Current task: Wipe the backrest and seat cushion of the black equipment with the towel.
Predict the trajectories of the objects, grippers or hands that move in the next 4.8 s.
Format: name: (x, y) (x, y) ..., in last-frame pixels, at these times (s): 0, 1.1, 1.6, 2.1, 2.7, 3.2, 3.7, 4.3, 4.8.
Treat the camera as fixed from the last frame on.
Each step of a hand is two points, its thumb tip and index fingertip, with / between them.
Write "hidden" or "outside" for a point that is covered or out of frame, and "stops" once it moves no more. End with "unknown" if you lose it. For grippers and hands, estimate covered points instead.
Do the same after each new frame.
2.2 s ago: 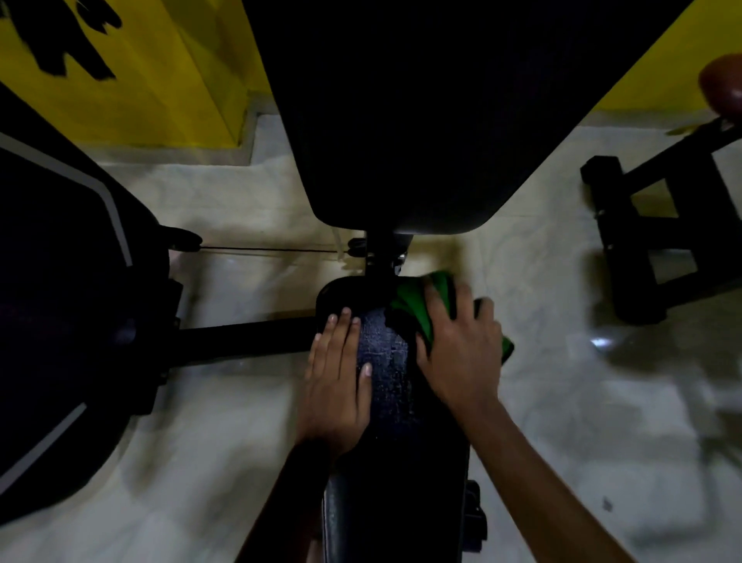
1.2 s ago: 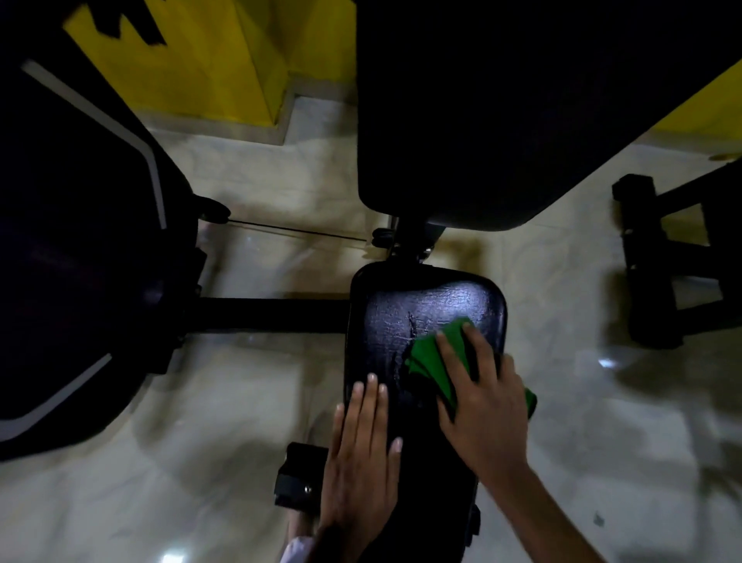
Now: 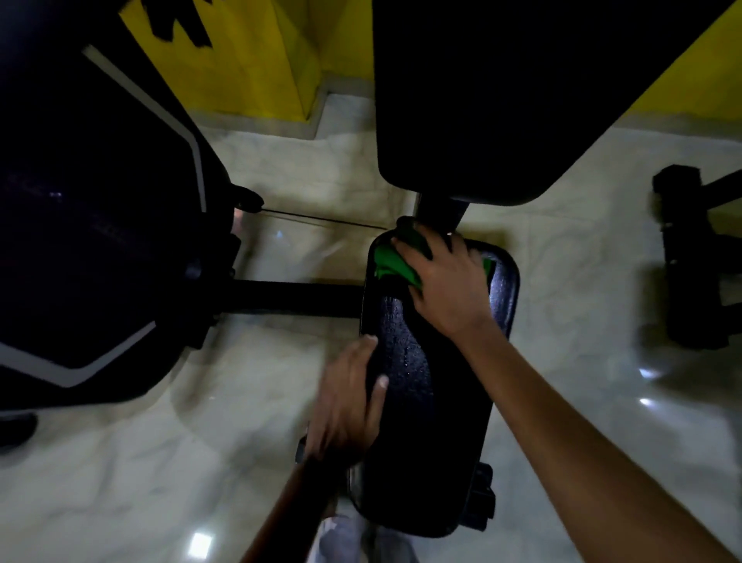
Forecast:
green and black towel: (415, 260) (446, 414) (446, 417) (436, 463) (392, 371) (372, 386) (388, 408) (434, 441) (486, 376)
left hand: (374, 363)/(364, 328) (444, 297)/(479, 280) (448, 300)/(484, 282) (450, 306)/(480, 282) (439, 293)/(474, 278) (437, 288)/(471, 275) (431, 324)/(461, 302) (435, 332)/(461, 307) (469, 318)/(475, 278)
right hand: (414, 302)/(400, 250) (429, 445)/(440, 383) (422, 436)/(449, 376) (401, 503)/(433, 429) (375, 398)/(381, 344) (361, 427)/(358, 362) (379, 438)/(384, 378) (411, 478)/(435, 412) (480, 392)/(513, 347)

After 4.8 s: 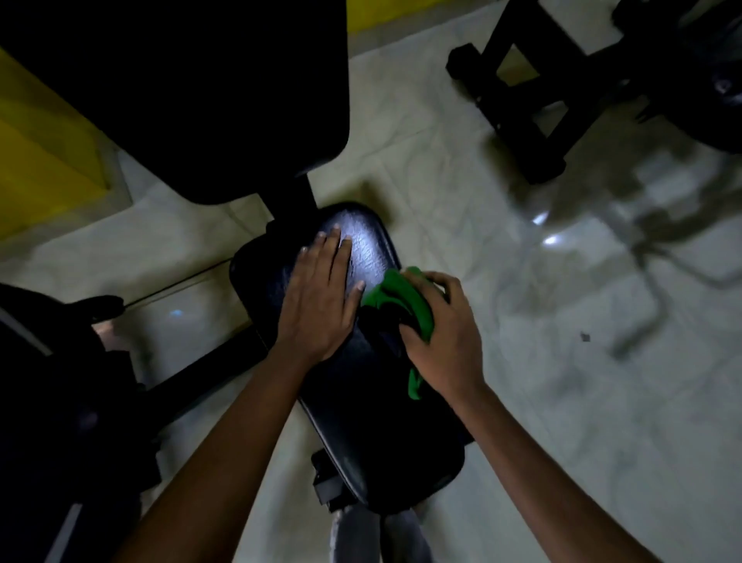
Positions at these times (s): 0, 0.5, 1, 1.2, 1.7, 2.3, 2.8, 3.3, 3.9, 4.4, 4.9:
green and black towel: (401, 316) (385, 232) (396, 218) (426, 284) (435, 315) (434, 322) (457, 392) (471, 448) (418, 515) (447, 498) (474, 325)
left hand: (358, 276)/(342, 238) (354, 263)/(336, 226) (353, 262)/(337, 221) (355, 264)/(339, 225) (378, 315)/(367, 271) (382, 321)/(376, 275) (389, 343)/(393, 297) (399, 401)/(429, 363) (391, 412)/(429, 382) (400, 401)/(424, 376) (341, 284)/(347, 247)
right hand: (404, 333)/(406, 276) (386, 230)/(389, 200) (384, 224)/(387, 209) (407, 277)/(405, 257) (418, 311)/(418, 284) (423, 315)/(425, 293) (442, 378)/(448, 358) (462, 430)/(475, 418) (422, 500)/(444, 503) (454, 482)/(489, 473) (460, 293)/(511, 226)

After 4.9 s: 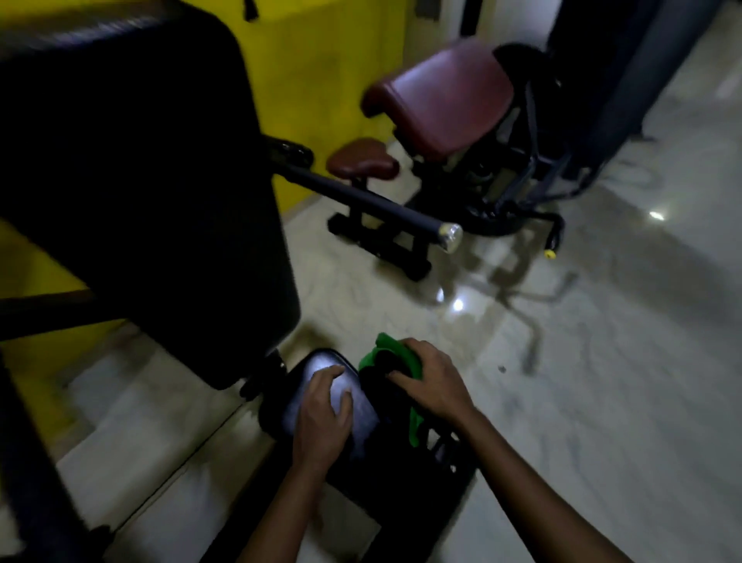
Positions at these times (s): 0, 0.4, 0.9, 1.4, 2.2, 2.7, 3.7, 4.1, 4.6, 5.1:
green and black towel: (394, 378) (359, 314) (366, 318) (314, 363) (348, 509) (332, 503) (298, 474) (271, 452) (275, 386) (291, 366)
left hand: (347, 386)/(340, 373) (305, 369)/(297, 353) (368, 413)/(340, 410) (356, 485)/(332, 495) (390, 479)/(391, 514) (390, 487)/(411, 524) (371, 473)/(365, 511) (334, 451)/(320, 484) (338, 413)/(308, 432) (339, 413)/(309, 431)
right hand: (385, 370)/(391, 344) (346, 299)/(344, 274) (347, 322)/(330, 303) (305, 380)/(273, 367) (355, 510)/(349, 534) (341, 498)/(339, 505) (307, 473)/(301, 480) (282, 453)/(272, 460) (262, 402)/(256, 400) (283, 384)/(269, 372)

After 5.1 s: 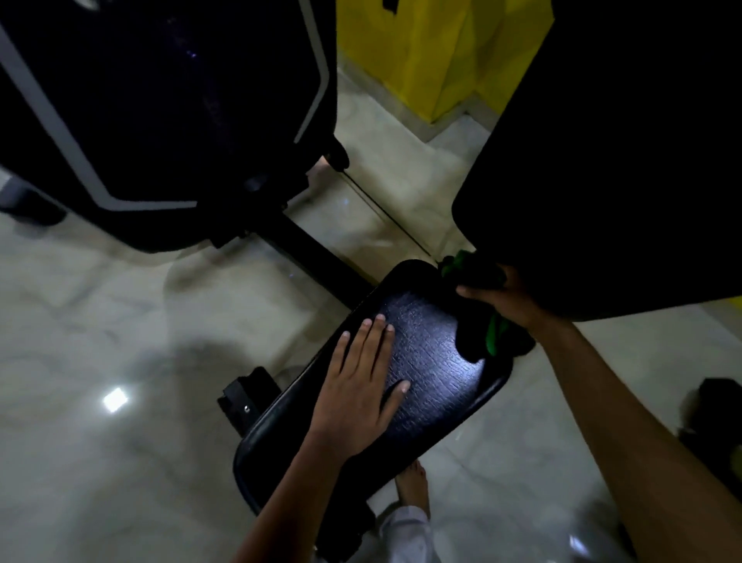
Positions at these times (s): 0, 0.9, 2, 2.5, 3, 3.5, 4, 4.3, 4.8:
green and black towel: (481, 308) (515, 369) hidden hidden hidden hidden hidden hidden hidden
left hand: (402, 378)/(384, 329) (422, 363)/(414, 312) unknown
right hand: (455, 295)/(473, 276) (508, 340)/(521, 329) unknown

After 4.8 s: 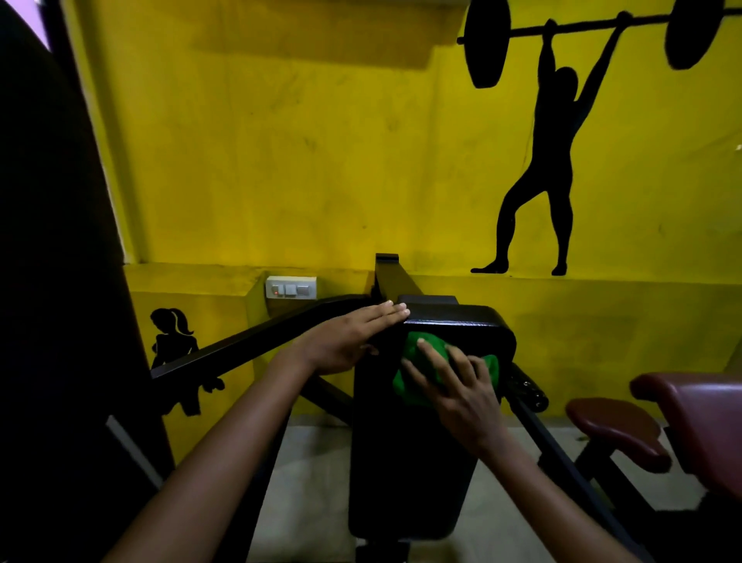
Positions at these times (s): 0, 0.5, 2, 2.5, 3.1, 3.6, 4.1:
green and black towel: (435, 367) (422, 395) (417, 395) (475, 389) (490, 401) (485, 419) (441, 414)
left hand: (372, 342)/(406, 304) (402, 310)/(423, 300) (423, 330)/(457, 310) (433, 336)/(468, 312) (439, 342)/(476, 318) (441, 349)/(478, 327) (438, 349)/(477, 334)
right hand: (423, 396)/(407, 362) (411, 413)/(389, 384) (401, 389)/(444, 371) (467, 380)/(510, 385) (477, 394)/(504, 403) (469, 407)/(490, 418) (426, 408)/(457, 425)

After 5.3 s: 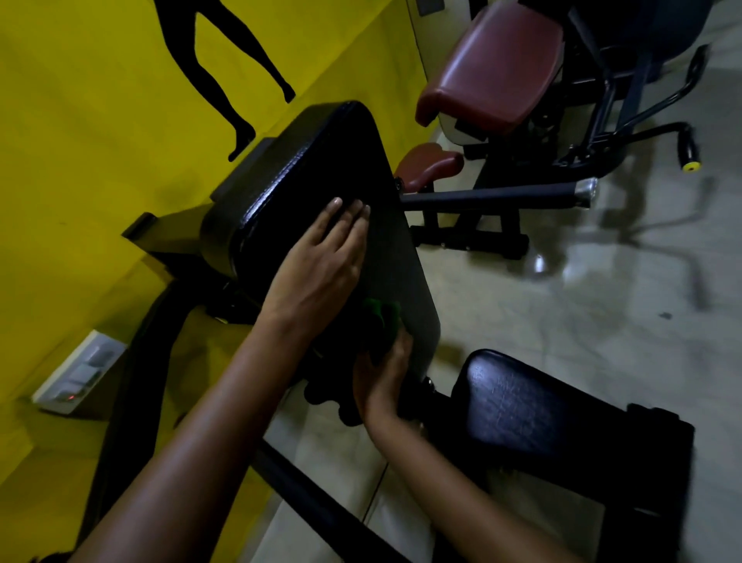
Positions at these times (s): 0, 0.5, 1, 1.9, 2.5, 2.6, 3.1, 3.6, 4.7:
green and black towel: (371, 339) (370, 323) (401, 293) (412, 262) (429, 296) (423, 283) (415, 310) (400, 338) (413, 378)
left hand: (356, 257)/(377, 206) (358, 254)/(377, 204) (363, 248)/(375, 203) (372, 252)/(387, 212) (387, 255)/(405, 215) (392, 255)/(405, 215) (380, 257)/(402, 219) (377, 262)/(403, 223) (401, 326)/(414, 291)
right hand: (360, 338)/(389, 314) (365, 322)/(393, 307) (391, 297)/(413, 282) (414, 275)/(425, 257) (418, 298)/(430, 289) (416, 297)/(429, 282) (399, 315)/(416, 301) (388, 344)/(415, 327) (401, 373)/(416, 366)

